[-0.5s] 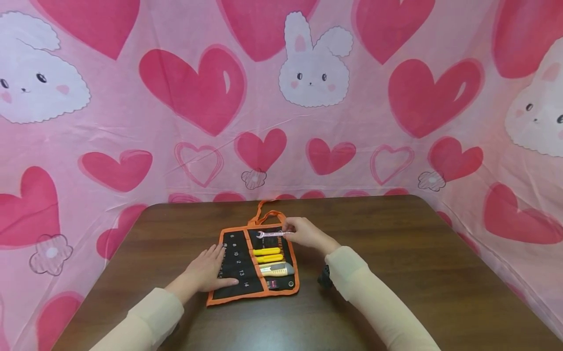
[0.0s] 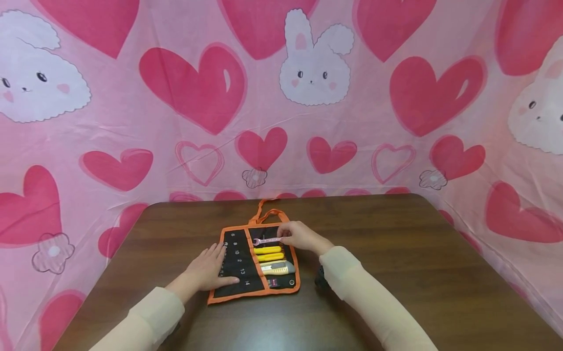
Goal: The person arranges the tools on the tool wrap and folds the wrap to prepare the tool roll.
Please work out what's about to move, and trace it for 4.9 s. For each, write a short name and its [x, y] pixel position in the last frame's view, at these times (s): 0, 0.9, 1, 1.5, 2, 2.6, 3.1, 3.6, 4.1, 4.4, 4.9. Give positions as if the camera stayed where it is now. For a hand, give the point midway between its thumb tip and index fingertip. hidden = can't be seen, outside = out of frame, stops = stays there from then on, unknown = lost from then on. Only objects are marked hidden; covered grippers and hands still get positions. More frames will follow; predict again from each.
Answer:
right hand: [278, 242] [269, 243] [267, 244] [266, 243] [281, 245] [269, 247] [269, 243] [280, 255] [290, 284] [291, 293] [295, 294]

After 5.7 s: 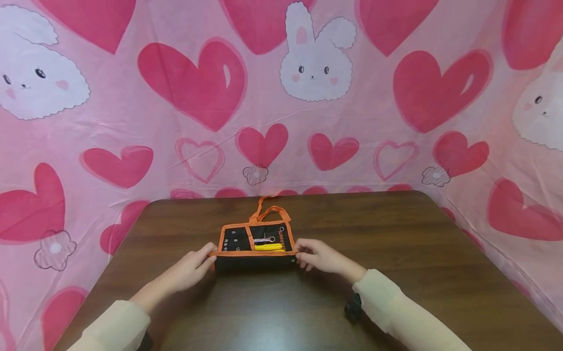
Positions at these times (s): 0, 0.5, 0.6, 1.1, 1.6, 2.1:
left hand: [216, 261] [218, 239] [218, 239] [218, 252] [217, 251] unknown
right hand: [295, 260] [294, 242] stops

